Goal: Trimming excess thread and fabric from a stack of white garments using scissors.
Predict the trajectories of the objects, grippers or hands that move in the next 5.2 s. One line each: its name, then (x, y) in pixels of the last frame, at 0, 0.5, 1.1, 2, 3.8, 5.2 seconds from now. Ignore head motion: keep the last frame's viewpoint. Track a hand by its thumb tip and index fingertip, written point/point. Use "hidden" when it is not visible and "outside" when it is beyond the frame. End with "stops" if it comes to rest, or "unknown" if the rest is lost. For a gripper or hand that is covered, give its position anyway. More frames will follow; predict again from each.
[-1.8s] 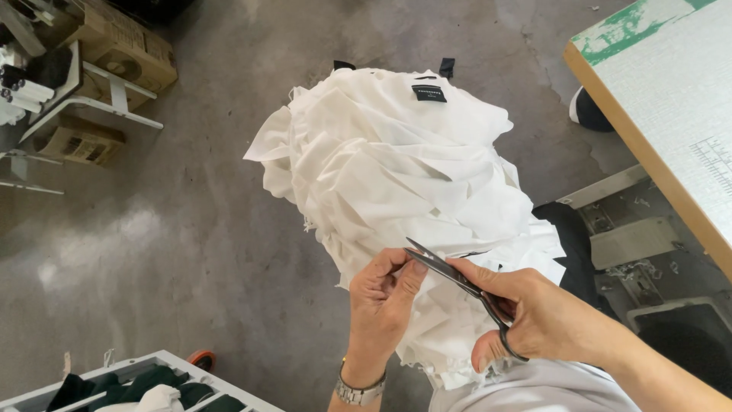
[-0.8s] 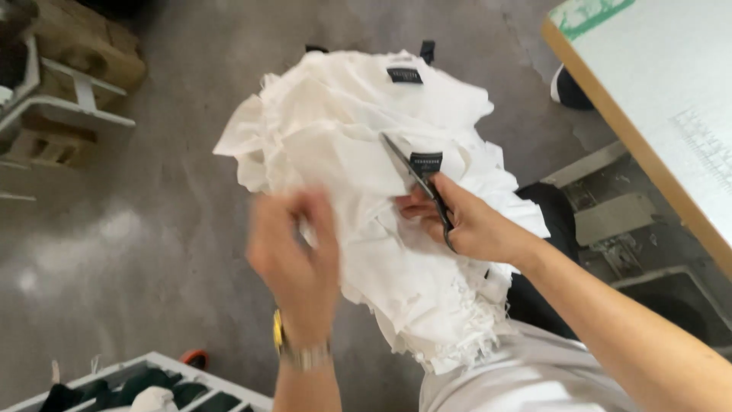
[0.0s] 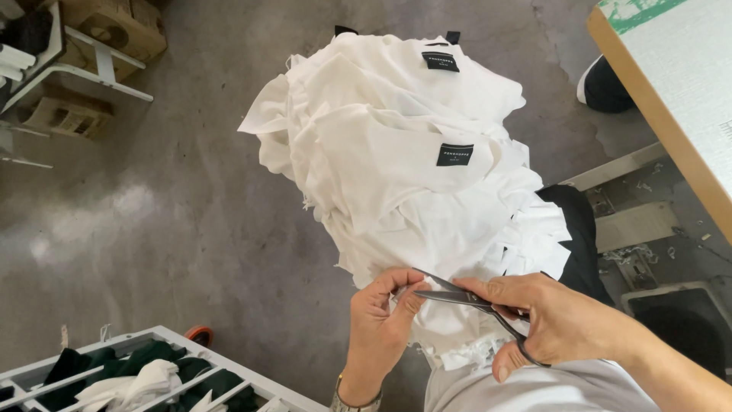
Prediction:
black metal scissors: (478, 302) (472, 297) (549, 236) (518, 215) (527, 193) (591, 196)
white garment with black label: (417, 246) (419, 243) (405, 143) (398, 124) hidden hidden
white garment with black label: hidden hidden (423, 250) (430, 228) (464, 240) (420, 125)
left hand: (424, 287)/(426, 284) (428, 288)/(428, 284) (337, 59)/(335, 81) (405, 253)/(414, 268) (460, 230)/(457, 237) (345, 99)/(359, 108)
right hand: (491, 379)/(452, 276) (480, 370)/(451, 277) (529, 268)/(528, 251) (509, 248)/(488, 230) (509, 203)/(498, 186) (551, 250)/(546, 217)

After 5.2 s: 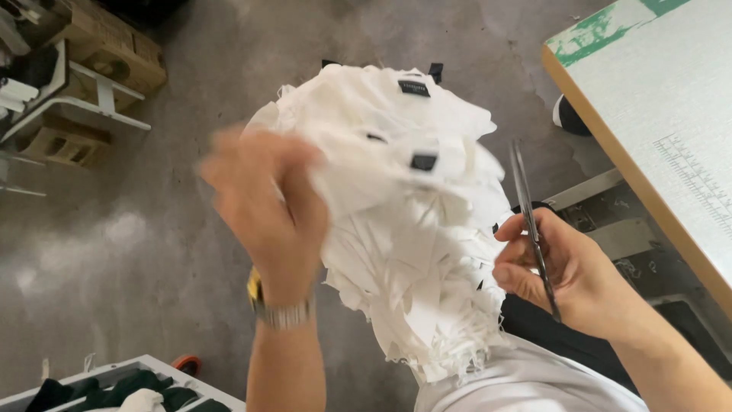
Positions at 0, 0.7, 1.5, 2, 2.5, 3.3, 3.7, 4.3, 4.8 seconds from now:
black metal scissors: (532, 227) (450, 234) (415, 164) (424, 176) (433, 189) (475, 275) (472, 272) (483, 229) (432, 231)
white garment with black label: (377, 166) (389, 198) (389, 198) hidden hidden hidden hidden hidden hidden
white garment with black label: hidden (415, 272) (388, 235) hidden hidden (400, 235) (398, 226) (390, 147) (380, 138)
white garment with black label: hidden hidden hidden hidden hidden hidden hidden (403, 235) (396, 214)
left hand: (302, 149)/(318, 155) (400, 266)/(377, 257) (351, 229)/(350, 228) unknown
right hand: (500, 276)/(496, 245) (455, 268)/(435, 250) (402, 203)/(404, 205) unknown

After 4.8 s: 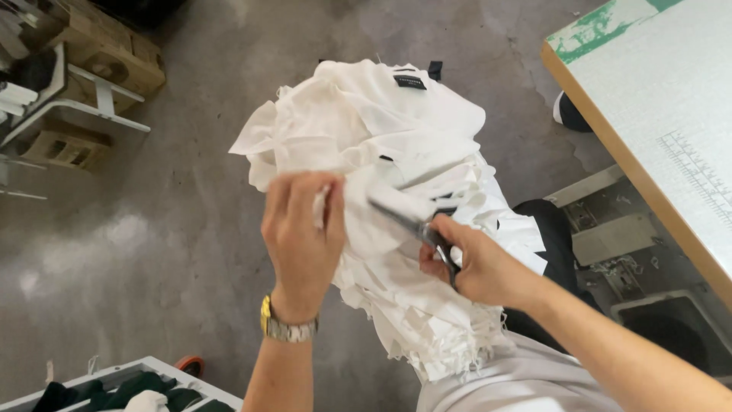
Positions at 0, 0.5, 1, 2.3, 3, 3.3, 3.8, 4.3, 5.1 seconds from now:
black metal scissors: (426, 233) (416, 225) (417, 191) (455, 269) (466, 255) (447, 251) (497, 249) (526, 300) (485, 236)
white garment with black label: (389, 217) (375, 174) (374, 191) (374, 191) hidden hidden hidden hidden hidden
white garment with black label: hidden hidden (408, 258) (406, 223) (395, 159) (409, 178) (379, 178) (375, 142) (363, 158)
white garment with black label: hidden hidden hidden hidden hidden hidden hidden (444, 260) (450, 288)
left hand: (339, 181)/(336, 184) (344, 156)/(321, 148) (429, 281)/(404, 242) (413, 248)/(416, 244) (338, 164)/(359, 178) (418, 180)/(381, 166) (366, 189)/(331, 214) (322, 112)/(310, 125) (436, 289)/(458, 281)
right hand: (418, 269)/(422, 248) (415, 272)/(412, 246) (418, 235)/(421, 218) (449, 336)/(430, 252) (453, 297)/(456, 250) (432, 279)/(446, 261) (460, 288)/(477, 262) (493, 322)/(506, 298) (475, 275)/(481, 270)

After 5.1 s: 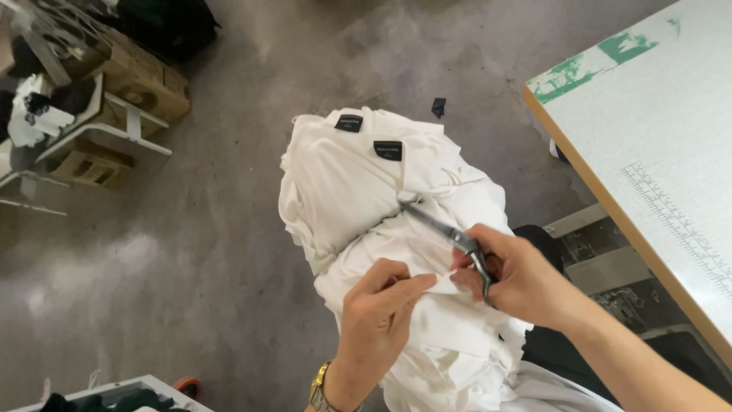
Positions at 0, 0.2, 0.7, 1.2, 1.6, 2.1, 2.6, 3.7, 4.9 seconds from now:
black metal scissors: (462, 241) (481, 189) (497, 193) (477, 298) (517, 287) (515, 234) (528, 127) (499, 233) (563, 219)
white garment with black label: (435, 292) (436, 269) (436, 260) (435, 275) (444, 277) (455, 269) (463, 210) (434, 223) (406, 151)
left hand: (417, 284)/(434, 276) (405, 269)/(422, 253) (423, 254)/(425, 253) (428, 267)/(434, 271) (438, 277)/(434, 279) (422, 295)/(430, 302) (398, 269)/(401, 285) (416, 196)/(423, 195) (340, 99)/(353, 112)
right hand: (454, 277)/(459, 271) (465, 227)/(468, 227) (471, 248)/(470, 181) (474, 372)/(445, 271) (488, 328)/(479, 243) (496, 269)/(514, 264) (489, 177)/(501, 156) (492, 301)/(481, 204) (528, 259)/(530, 229)

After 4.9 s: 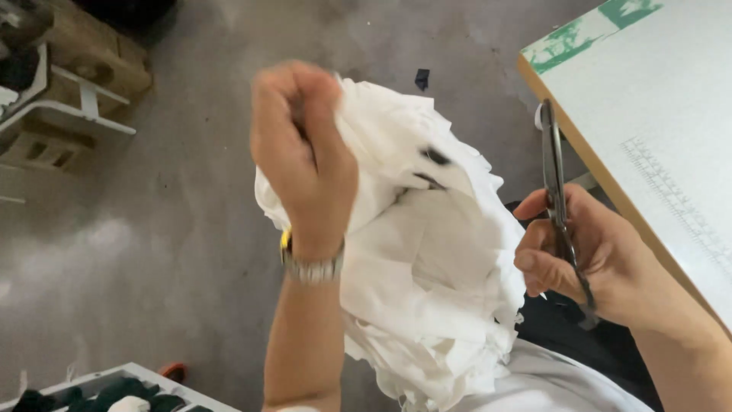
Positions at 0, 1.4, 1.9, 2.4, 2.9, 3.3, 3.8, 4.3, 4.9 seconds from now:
black metal scissors: (557, 212) (484, 176) (491, 200) (509, 258) (449, 247) (460, 219) (483, 225) (493, 285) (482, 282)
white garment with black label: (389, 143) (367, 139) stops
white garment with black label: (423, 263) (392, 229) (335, 202) (337, 182) stops
white garment with black label: hidden hidden (409, 254) (409, 254) (427, 260) (424, 252) (427, 256) (424, 253) (438, 248)
left hand: (310, 82)/(326, 98) (438, 277)/(423, 251) (311, 169)/(338, 182) (321, 177)/(315, 178) (399, 265)/(431, 270) (432, 267)/(430, 261) (452, 280)/(448, 269) (433, 261)/(432, 259) (454, 264)/(459, 264)
right hand: (520, 256)/(521, 222) (455, 209)/(463, 198) (466, 224)/(463, 213) (497, 292)/(494, 284) (444, 294)/(428, 264) (447, 259)/(441, 256) (453, 268)/(458, 276) (467, 282)/(449, 236) (481, 365)/(452, 260)

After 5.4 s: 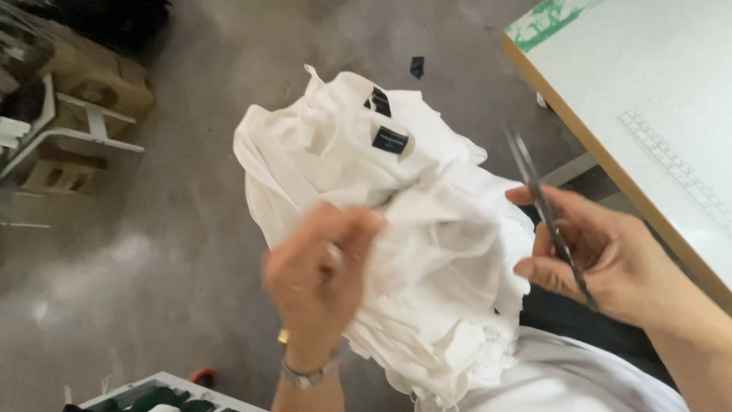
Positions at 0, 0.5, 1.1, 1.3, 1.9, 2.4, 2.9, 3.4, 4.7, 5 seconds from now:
black metal scissors: (546, 215) (513, 249) (472, 251) (469, 251) (540, 224) (476, 297) (479, 303) (505, 293) (544, 215) (503, 316)
white garment with black label: (423, 229) (345, 158) (345, 158) (345, 158) (345, 158) (345, 158) (345, 158) hidden hidden hidden
white garment with black label: hidden (416, 255) (421, 268) (420, 279) (439, 251) (435, 255) (432, 256) (344, 146) (357, 154) (357, 154)
white garment with black label: hidden hidden hidden hidden hidden hidden hidden (416, 257) (435, 266) (435, 259)
left hand: (375, 231)/(377, 226) (325, 154)/(318, 188) (411, 300)/(402, 297) (419, 306)/(429, 271) (421, 275)/(433, 263) (424, 280)/(438, 279) (426, 285)/(436, 286) (306, 136)/(269, 114) (410, 281)/(417, 271) (419, 273)/(422, 270)
right hand: (521, 274)/(511, 198) (505, 280)/(487, 241) (456, 294)/(455, 271) (443, 303)/(447, 268) (493, 261)/(502, 197) (476, 387)/(444, 276) (472, 383)/(445, 287) (506, 318)/(492, 309) (501, 264)/(506, 208) (498, 354)/(473, 249)

